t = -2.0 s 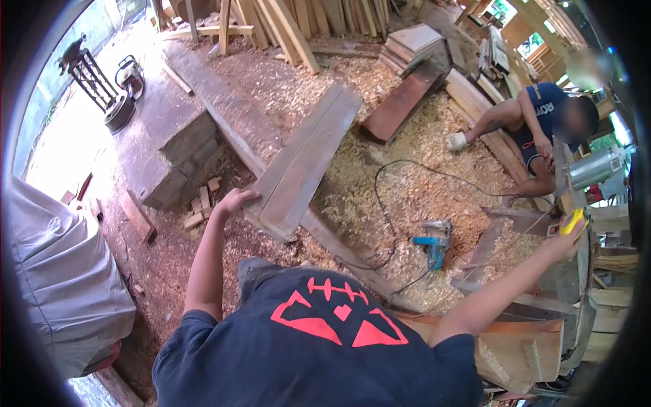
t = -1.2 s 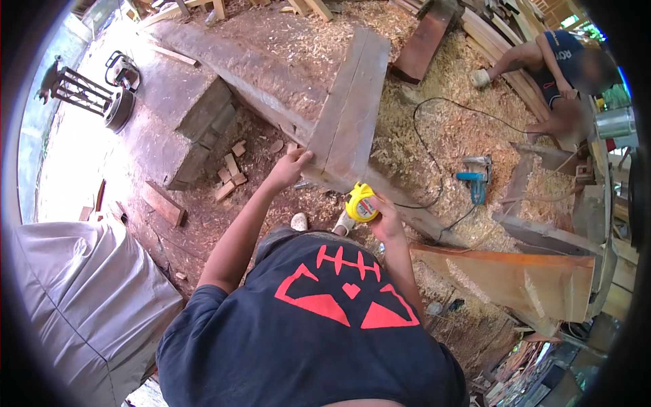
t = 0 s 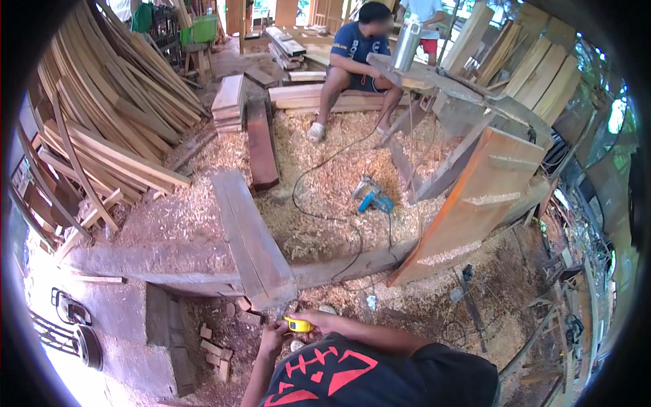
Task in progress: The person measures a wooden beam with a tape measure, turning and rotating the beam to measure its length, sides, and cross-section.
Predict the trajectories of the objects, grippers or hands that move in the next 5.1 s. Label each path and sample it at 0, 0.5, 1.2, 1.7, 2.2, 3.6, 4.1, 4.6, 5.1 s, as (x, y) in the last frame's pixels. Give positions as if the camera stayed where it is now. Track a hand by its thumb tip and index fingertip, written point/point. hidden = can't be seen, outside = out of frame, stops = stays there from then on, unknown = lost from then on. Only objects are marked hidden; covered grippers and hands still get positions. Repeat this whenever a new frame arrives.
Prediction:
yellow tape measure: (299, 325) (308, 329) (291, 321) (304, 317) (294, 325) (202, 323) (242, 309) (244, 317) (244, 317)
left hand: (285, 321)/(288, 323) (296, 327)/(291, 330) (280, 314)/(279, 321) (263, 309)/(254, 306) (275, 299)/(268, 296) (210, 301)/(204, 300) (250, 286)/(242, 291) (250, 293)/(243, 294) (252, 296)/(245, 298)
right hand: (290, 314)/(293, 327) (296, 327)/(293, 327) (287, 321)/(278, 311) (296, 319)/(289, 312) (284, 320)/(289, 320) (281, 259)/(287, 265) (282, 263)/(289, 269) (283, 270)/(290, 280) (283, 272)/(291, 283)

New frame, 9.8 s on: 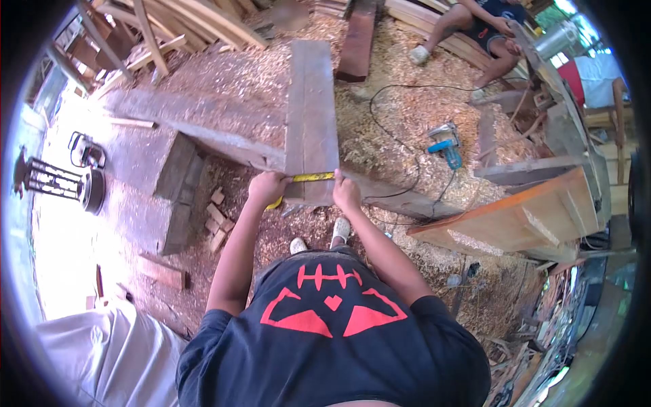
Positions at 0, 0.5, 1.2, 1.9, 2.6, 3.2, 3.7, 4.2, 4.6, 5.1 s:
yellow tape measure: (273, 201) (274, 200) (272, 200) (273, 201) (272, 202) (274, 203) (273, 208) (270, 208) (275, 211) (284, 219)
left hand: (290, 180)/(284, 180) (291, 179)/(284, 180) (291, 180)/(283, 181) (290, 180)/(284, 181) (291, 180)/(283, 181) (289, 180)/(283, 182) (285, 179)/(278, 186) (280, 179)/(272, 184) (274, 182)/(272, 188) (271, 194)/(279, 204)
right hand: (336, 169)/(339, 189) (336, 170)/(338, 186) (336, 171)/(339, 185) (337, 171)/(338, 184) (337, 171)/(339, 183) (337, 170)/(337, 184) (335, 170)/(336, 186) (335, 170)/(333, 187) (335, 169)/(331, 186) (345, 179)/(339, 193)

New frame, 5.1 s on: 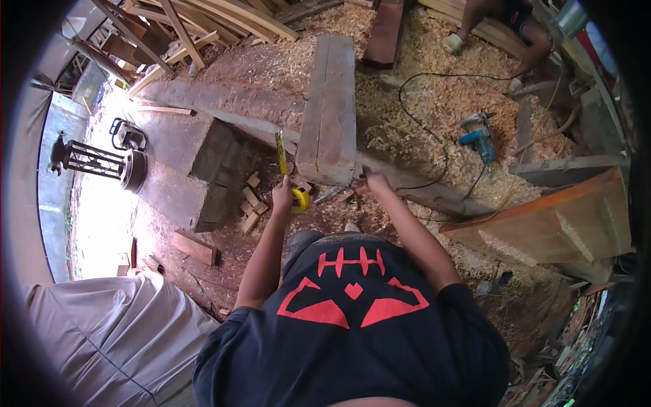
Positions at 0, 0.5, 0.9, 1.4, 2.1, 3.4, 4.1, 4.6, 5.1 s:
thick grey wooden beam: (329, 112) (333, 112) (333, 112) (333, 112) (334, 103) outside (305, 14) (308, 23) (311, 24)
yellow tape measure: (299, 200) (305, 240) (302, 251) (325, 248) (345, 201) (284, 68) (289, 104) (299, 134) (293, 130)
left hand: (287, 175)/(295, 186) (294, 220)/(301, 227) (290, 231)/(298, 234) (309, 206)/(319, 214) (311, 171)/(323, 163) outside (275, 25)/(275, 19) (278, 39)/(278, 32) (281, 38)/(282, 27)
right hand: (363, 165)/(357, 179) (320, 223)/(319, 226) (290, 239)/(287, 229) (315, 226)/(316, 231) (345, 178)/(353, 181) (288, 34)/(276, 55) (303, 75)/(282, 93) (306, 103)/(289, 124) (301, 101)/(283, 115)

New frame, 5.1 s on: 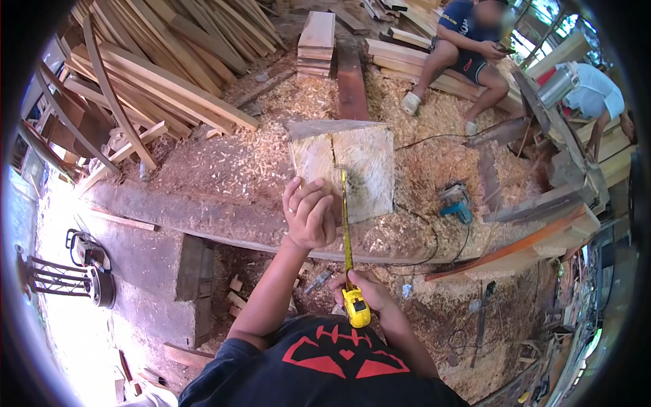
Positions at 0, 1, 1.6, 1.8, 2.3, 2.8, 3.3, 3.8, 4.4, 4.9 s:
thick grey wooden beam: (343, 171) (332, 196) (355, 220) (375, 220) (354, 201) (299, 210) (259, 219) (257, 214) (290, 206) (338, 216)
yellow tape measure: (356, 306) (396, 307) (382, 322) (392, 316) (407, 305) (447, 243) (351, 238) (360, 239) (346, 239) (352, 272)
left hand: (322, 206)/(329, 198) (339, 282)/(342, 283) (356, 323)/(361, 316) (338, 310)/(341, 304) (278, 134)/(262, 133) (242, 210)/(236, 218) (242, 215)/(224, 226) (232, 219)/(231, 221) (242, 225)/(248, 231) (242, 190)/(250, 193)
right hand: (350, 271)/(333, 288) (418, 266)/(392, 272) (389, 286)/(384, 301) (396, 280)/(391, 298) (418, 269)/(415, 280) (433, 217)/(448, 221) (338, 215)/(349, 219) (342, 218)/(357, 221) (325, 219)/(346, 222) (332, 243)/(344, 247)

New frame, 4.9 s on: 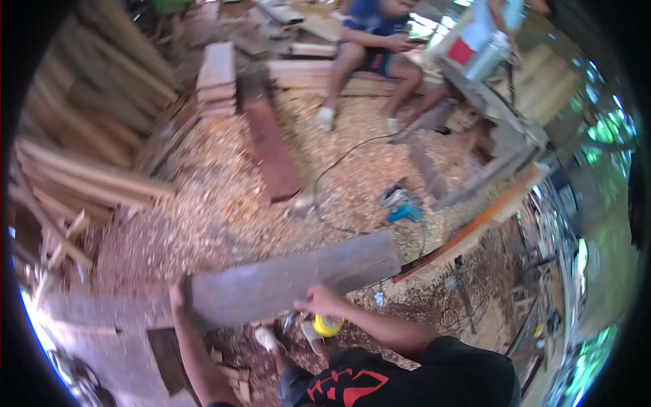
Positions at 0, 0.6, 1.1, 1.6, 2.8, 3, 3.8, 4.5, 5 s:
thick grey wooden beam: (292, 278) (301, 295) (302, 279) (294, 279) (308, 295) (323, 298) (288, 169) (224, 191) (210, 207)
yellow tape measure: (328, 324) (339, 333) (346, 296) (339, 289) (400, 348) (391, 344) (377, 273) (367, 258) (373, 199)
left hand: (182, 273)/(191, 273) (189, 320)/(195, 317) (246, 386)/(250, 371) (289, 364)/(296, 361) (297, 358)/(314, 342) (274, 358)/(309, 333) (346, 192)/(333, 190) (365, 191)/(337, 185) (340, 182)/(309, 174)
right hand: (296, 304)/(309, 302) (325, 299)/(322, 309) (318, 272)/(325, 275) (308, 268)/(325, 271) (379, 331)/(376, 342) (374, 317)/(370, 324) (366, 205)/(352, 236) (365, 252)/(347, 223) (362, 210)/(345, 141)

